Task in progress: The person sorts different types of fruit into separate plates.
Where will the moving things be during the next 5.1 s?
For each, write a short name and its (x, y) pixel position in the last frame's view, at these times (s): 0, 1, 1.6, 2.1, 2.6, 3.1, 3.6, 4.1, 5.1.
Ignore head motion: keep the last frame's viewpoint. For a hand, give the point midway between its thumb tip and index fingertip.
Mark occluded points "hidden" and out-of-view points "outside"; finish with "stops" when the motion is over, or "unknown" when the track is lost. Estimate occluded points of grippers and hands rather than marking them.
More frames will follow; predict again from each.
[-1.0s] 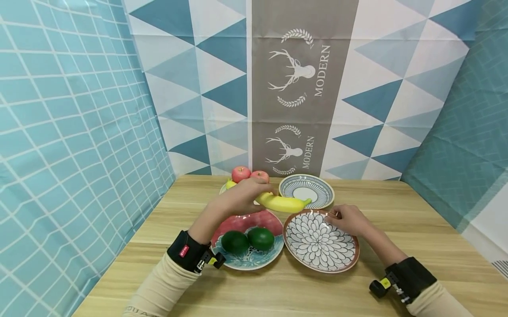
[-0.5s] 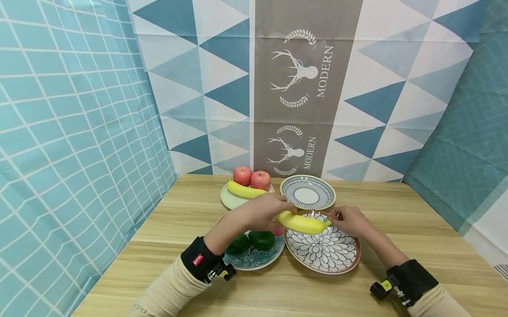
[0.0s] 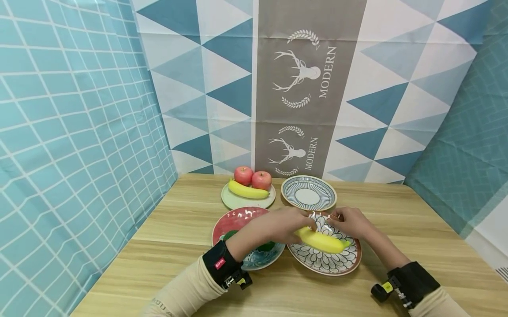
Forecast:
yellow banana: (319, 241) (324, 253) (325, 256) (325, 256) (320, 255) stops
yellow banana: (247, 192) (247, 192) (247, 192) (247, 192) (247, 192) (247, 192) (247, 192) (247, 192) (261, 191)
left hand: (305, 240) (312, 254) (311, 255) (312, 255) (308, 236) (289, 215) (268, 202) (252, 191) (244, 194)

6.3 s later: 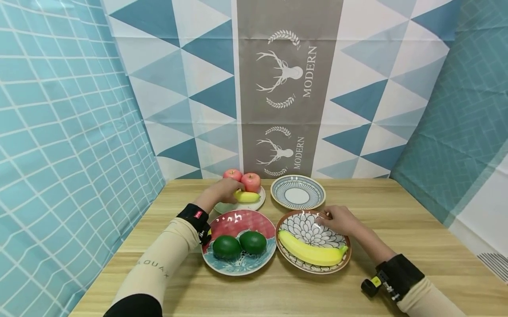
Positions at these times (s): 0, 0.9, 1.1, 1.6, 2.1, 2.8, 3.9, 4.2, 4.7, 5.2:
yellow banana: (245, 196) (259, 202) (267, 203) (293, 214) (310, 227) (317, 238) (317, 238) (312, 235) stops
left hand: (234, 198) (249, 205) (259, 205) (283, 215) (300, 227) (309, 238) (312, 234) (311, 232) (300, 220) (280, 194)

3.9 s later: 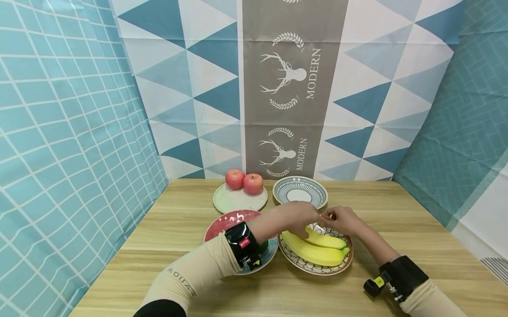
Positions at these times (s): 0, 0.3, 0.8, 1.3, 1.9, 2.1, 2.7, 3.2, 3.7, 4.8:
red apple: (253, 184) (253, 184) (253, 184) (253, 184) (253, 184) (253, 184) (253, 184) (263, 185) stops
left hand: (314, 235) (312, 233) (302, 221) (282, 195) (264, 175) (261, 174) (260, 177) (259, 184) stops
right hand: (319, 225) (320, 225) (319, 225) (319, 225) (319, 225) (319, 225) (321, 225) (321, 224) (320, 224) (326, 193)

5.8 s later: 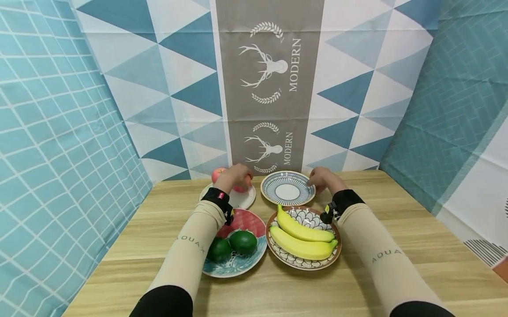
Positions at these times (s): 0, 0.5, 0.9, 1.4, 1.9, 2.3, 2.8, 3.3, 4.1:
red apple: (243, 185) (242, 185) (242, 185) (242, 185) (243, 185) (243, 185) (247, 182) (266, 181) (293, 188)
left hand: (244, 184) (244, 184) (244, 185) (243, 185) (243, 186) (244, 185) (247, 181) (268, 182) (297, 189)

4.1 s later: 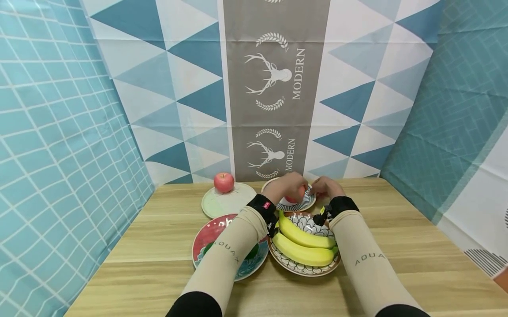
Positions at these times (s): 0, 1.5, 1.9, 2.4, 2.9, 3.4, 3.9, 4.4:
left hand: (299, 195) (305, 194) (294, 189) (266, 177) (240, 175) (230, 174) (227, 178) (228, 181)

